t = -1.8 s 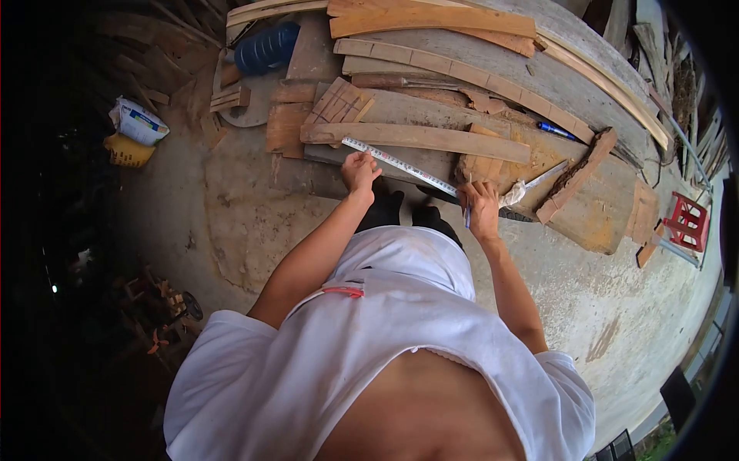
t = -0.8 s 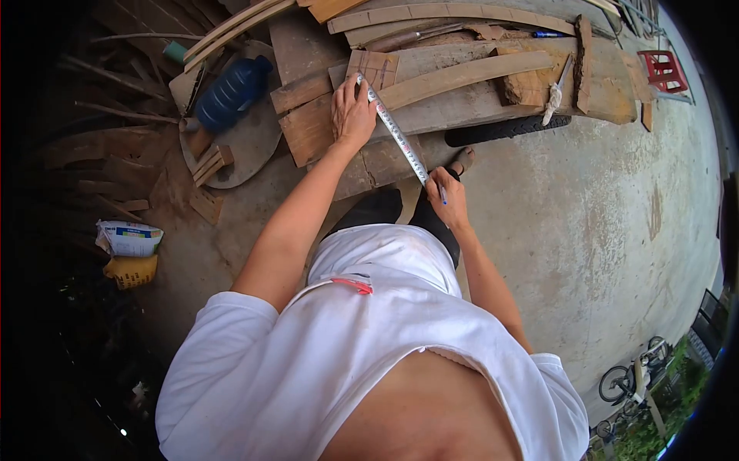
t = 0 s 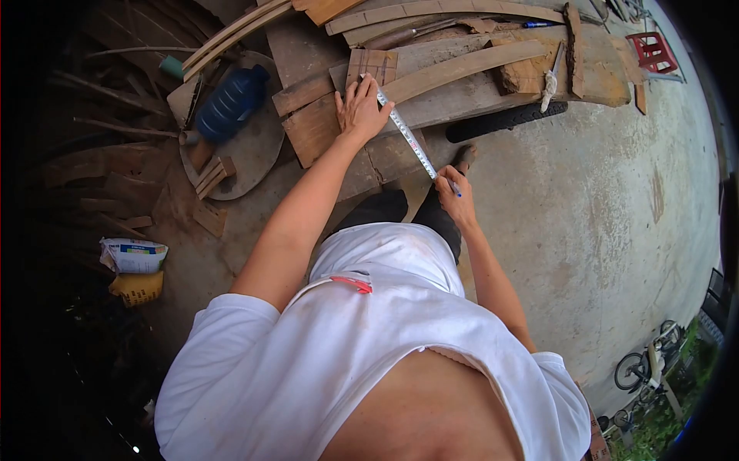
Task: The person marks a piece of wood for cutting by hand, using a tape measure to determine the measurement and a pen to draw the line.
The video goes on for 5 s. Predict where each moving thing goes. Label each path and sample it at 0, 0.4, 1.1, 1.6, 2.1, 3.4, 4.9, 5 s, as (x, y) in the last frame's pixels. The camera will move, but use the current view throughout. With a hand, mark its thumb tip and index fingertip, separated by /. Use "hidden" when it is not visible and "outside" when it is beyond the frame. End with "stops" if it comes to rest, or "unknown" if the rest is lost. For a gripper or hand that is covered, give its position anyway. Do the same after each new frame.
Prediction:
blue ballpoint pen: (453, 186) (459, 184) (458, 184) (468, 182) (422, 111) (411, 116) (401, 98) (405, 101)
right hand: (439, 177)/(439, 181) (445, 175)/(445, 179) (445, 177)/(446, 180) (453, 157)/(451, 164) (403, 102)/(407, 97) (396, 106)/(395, 97) (388, 92)/(388, 86) (392, 95)/(391, 88)

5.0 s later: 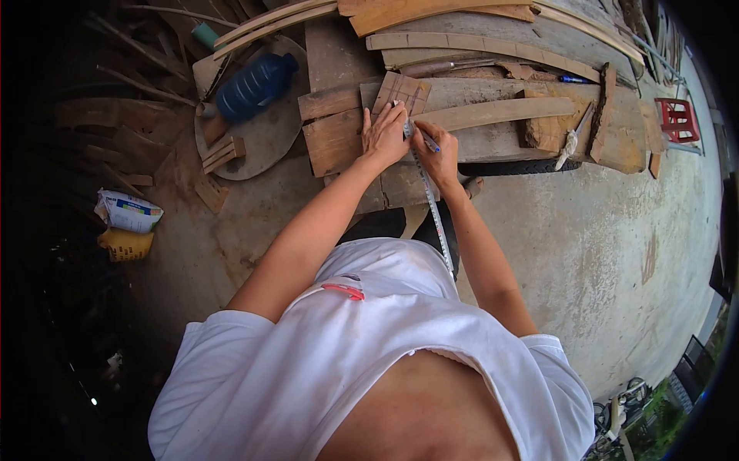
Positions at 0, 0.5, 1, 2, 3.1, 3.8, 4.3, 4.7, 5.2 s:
white measuring tape strip: (428, 189) (428, 177) (467, 171) (467, 177) (470, 177) (469, 177) (469, 169) (500, 159) (507, 161)
blue ballpoint pen: (428, 141) (447, 194) (482, 190) (501, 165) (480, 147) (475, 131) (482, 178) (512, 169) (518, 170)
left hand: (412, 137)/(404, 109) (416, 137)/(404, 107) (460, 134)/(448, 100) (457, 137)/(450, 103) (458, 135)/(450, 102) (456, 137)/(449, 102) (462, 137)/(449, 102) (494, 128)/(484, 94) (498, 128)/(489, 96)
right hand: (418, 132)/(418, 124) (432, 180)/(428, 182) (472, 171)/(469, 172) (496, 146)/(492, 144) (471, 133)/(472, 130) (466, 118)/(468, 115) (473, 161)/(468, 165) (505, 151)/(500, 155) (510, 152)/(505, 155)

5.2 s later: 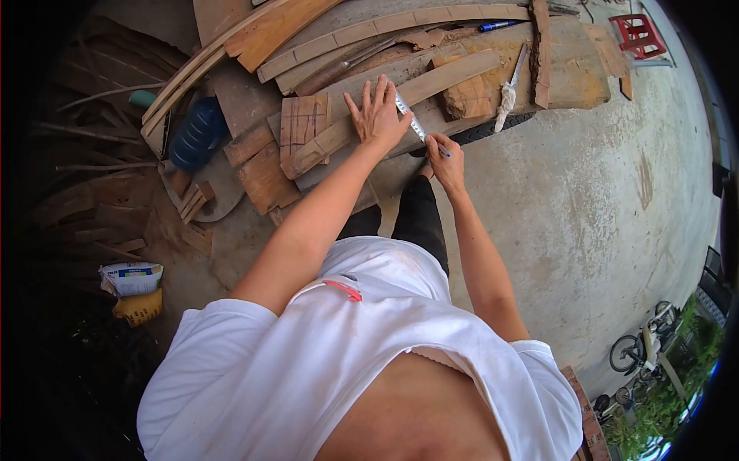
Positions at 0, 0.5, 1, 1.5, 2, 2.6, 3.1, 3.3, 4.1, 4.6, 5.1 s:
white measuring tape strip: (428, 145) (429, 150) (428, 150) (427, 153) (428, 151) (452, 131) (483, 124) (474, 119) (471, 121) (472, 120) (468, 126)
blue ballpoint pen: (443, 151) (454, 126) (426, 107) (422, 110) (431, 121) (462, 140) (482, 126) (477, 127) (476, 128) (478, 126) (488, 95)
left hand: (408, 114)/(390, 83) (408, 117)/(390, 83) (408, 116)/(389, 84) (406, 117)/(389, 83) (407, 117)/(389, 83) (437, 104)/(417, 70) unknown
right hand: (428, 135)/(427, 139) (441, 108)/(438, 108) (410, 96)/(412, 94) (409, 99)/(411, 95) (417, 108)/(416, 105) (453, 123)/(452, 125) (479, 113)/(476, 105) (473, 122)/(470, 108) (471, 124)/(469, 109) (472, 120)/(471, 108) (473, 77)/(466, 75)

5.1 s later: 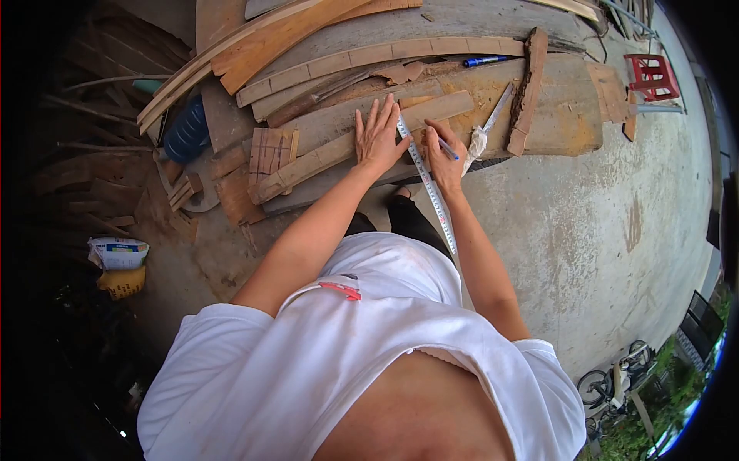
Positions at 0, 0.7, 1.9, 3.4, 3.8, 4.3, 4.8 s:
white measuring tape strip: (424, 174) (423, 174) (421, 170) (461, 151) stops
blue ballpoint pen: (446, 146) (431, 145) (432, 185) (483, 131) (469, 117) stops
left hand: (410, 139)/(394, 102) (409, 139)/(395, 103) (410, 140)/(396, 103) (448, 121)/(436, 85) stops
right hand: (430, 128)/(427, 123) (417, 132)/(417, 128) (422, 169)/(424, 157) (473, 112)/(470, 110) (457, 103)/(456, 101) stops

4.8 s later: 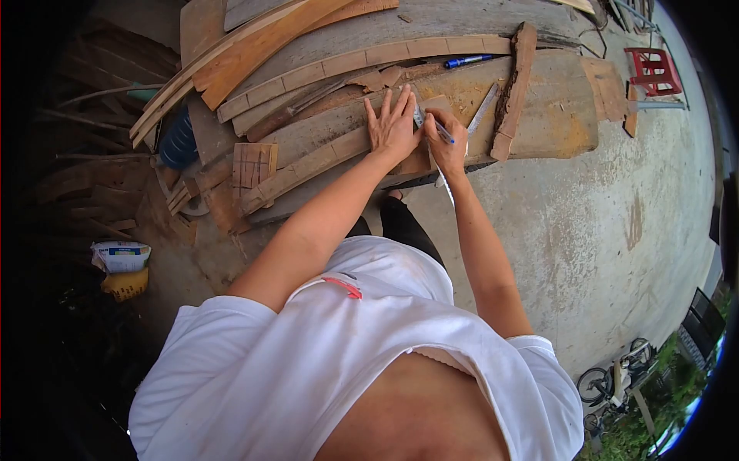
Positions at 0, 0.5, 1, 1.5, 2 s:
white measuring tape strip: (436, 163) (435, 155) (437, 158) (439, 161) (343, 110)
blue ballpoint pen: (442, 130) (456, 142) (448, 135) (452, 189) (365, 111)
right hand: (430, 115)/(431, 111) (442, 126)/(440, 125) (435, 120)/(433, 119) (447, 169)/(449, 165) (349, 107)/(348, 100)

